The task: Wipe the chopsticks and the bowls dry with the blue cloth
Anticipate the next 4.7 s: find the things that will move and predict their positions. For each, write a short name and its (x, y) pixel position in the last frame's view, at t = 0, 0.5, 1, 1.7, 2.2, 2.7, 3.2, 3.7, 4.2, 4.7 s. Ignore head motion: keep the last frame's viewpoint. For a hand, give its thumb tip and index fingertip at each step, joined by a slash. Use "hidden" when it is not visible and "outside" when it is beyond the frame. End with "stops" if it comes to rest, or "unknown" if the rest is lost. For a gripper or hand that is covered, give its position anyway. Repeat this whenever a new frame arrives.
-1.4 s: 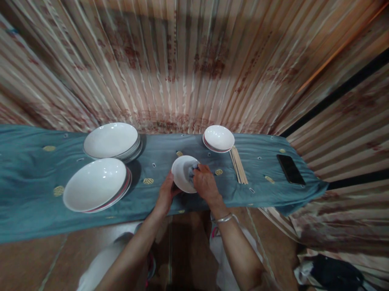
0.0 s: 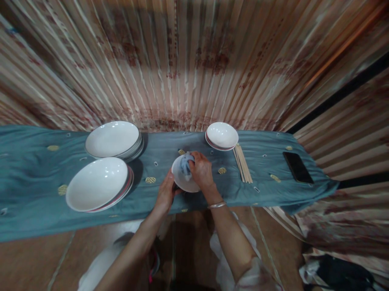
blue cloth: (186, 164) (194, 168) (192, 171) (191, 184) (174, 185) (174, 166) (188, 162) (196, 171) (195, 186) (183, 186)
right hand: (192, 159)/(189, 156) (203, 164)/(198, 162) (198, 173)/(191, 164) (197, 185)/(193, 183) (181, 184)/(179, 181) (179, 165)/(177, 162) (193, 161)/(191, 158) (202, 170)/(198, 174) (202, 184)/(196, 186) (186, 189)/(186, 189)

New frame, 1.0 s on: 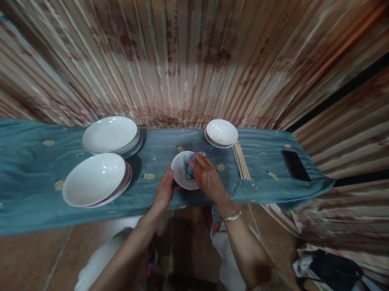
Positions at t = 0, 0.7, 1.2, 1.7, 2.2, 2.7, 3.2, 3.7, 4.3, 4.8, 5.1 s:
blue cloth: (191, 167) (190, 181) (173, 181) (173, 163) (186, 159) (195, 168) (193, 183) (181, 182) (180, 162) (195, 153) (196, 158)
right hand: (197, 170)/(189, 161) (196, 181)/(191, 180) (179, 180)/(177, 178) (178, 161)/(176, 159) (191, 157)/(190, 155) (201, 167)/(197, 171) (200, 181)/(194, 183) (184, 185)/(184, 185) (180, 164)/(185, 170) (195, 154)/(197, 158) (199, 159)/(200, 159)

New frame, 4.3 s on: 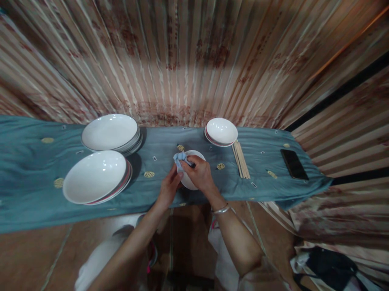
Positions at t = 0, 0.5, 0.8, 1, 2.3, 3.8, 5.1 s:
blue cloth: (180, 160) (195, 152) (196, 157) (196, 160) (186, 178) (192, 180) (189, 164)
right hand: (180, 162)/(185, 168) (195, 152)/(197, 156) (199, 158)/(200, 158) (202, 162)/(201, 163) (191, 181)/(185, 180) (198, 179)/(195, 178) (190, 160)/(190, 158)

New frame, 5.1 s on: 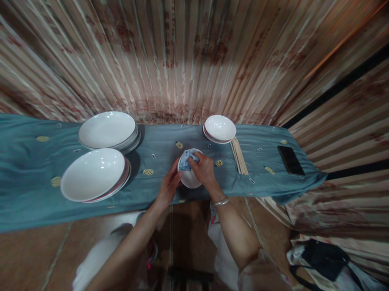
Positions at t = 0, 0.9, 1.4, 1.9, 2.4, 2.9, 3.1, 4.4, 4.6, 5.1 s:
blue cloth: (187, 161) (193, 167) (189, 178) (184, 167) (188, 158) (194, 157) (195, 160) (185, 174) (183, 170) (200, 159)
left hand: (184, 171)/(181, 159) (184, 170)/(181, 159) (184, 170)/(182, 159) (184, 170)/(181, 159) (184, 171)/(181, 159) (185, 171)/(181, 159) (185, 171)/(181, 159) (183, 169)/(181, 160) (180, 168)/(179, 160) (173, 168)/(168, 158)
right hand: (189, 157)/(188, 155) (199, 169)/(201, 168) (190, 176)/(189, 176) (185, 165)/(183, 162) (190, 155)/(191, 153) (198, 154)/(200, 154) (200, 156)/(202, 156) (183, 171)/(183, 174) (181, 168)/(183, 172) (202, 157)/(203, 160)

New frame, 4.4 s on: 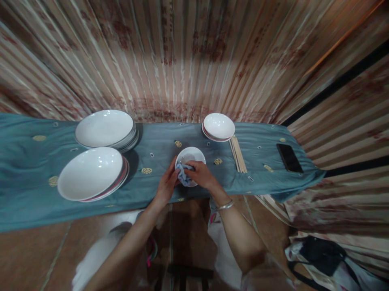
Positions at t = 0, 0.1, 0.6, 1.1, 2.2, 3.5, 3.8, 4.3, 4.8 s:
blue cloth: (184, 172) (182, 169) (198, 157) (206, 157) (212, 151) (179, 153) (185, 149) (193, 155) (190, 163)
white bowl with red flower pattern: (191, 165) (191, 165) (186, 164) (180, 164) (184, 161) (176, 165) (179, 165) (179, 162) (173, 165)
left hand: (181, 168)/(179, 159) (178, 167)/(177, 159) (172, 166)/(167, 157) (171, 174)/(160, 158) (179, 163)/(178, 164) (171, 164)/(172, 165) (169, 162)/(173, 162) (166, 161)/(170, 160) (160, 163)/(164, 157)
right hand: (182, 170)/(182, 172) (179, 167)/(182, 170) (200, 155)/(202, 158) (208, 154)/(208, 158) (216, 150)/(214, 149) (182, 163)/(174, 148) (187, 156)/(181, 143) (194, 149)/(189, 145) (192, 157)/(187, 156)

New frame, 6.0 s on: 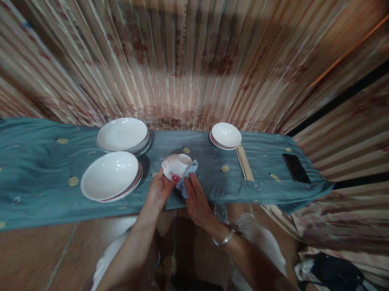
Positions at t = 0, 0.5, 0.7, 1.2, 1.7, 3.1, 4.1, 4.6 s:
blue cloth: (187, 178) (175, 165) (169, 163) (165, 159) (167, 160) (199, 176) (188, 175) (184, 166)
white bowl with red flower pattern: (177, 167) (180, 168) (181, 167) (182, 168) (181, 174) (180, 171) (178, 168) (178, 167)
left hand: (167, 163)/(168, 157) (166, 168)/(170, 161) (166, 169)/(169, 162) (163, 167)/(171, 158) (164, 167)/(175, 160) (166, 168)/(172, 161) (168, 169)/(176, 161) (170, 168)/(176, 159)
right hand: (191, 197)/(185, 179) (175, 187)/(168, 176) (170, 183)/(164, 173) (164, 173)/(162, 168) (169, 158)/(168, 161) (201, 172)/(197, 166) (189, 190)/(183, 179) (183, 177)/(179, 169)

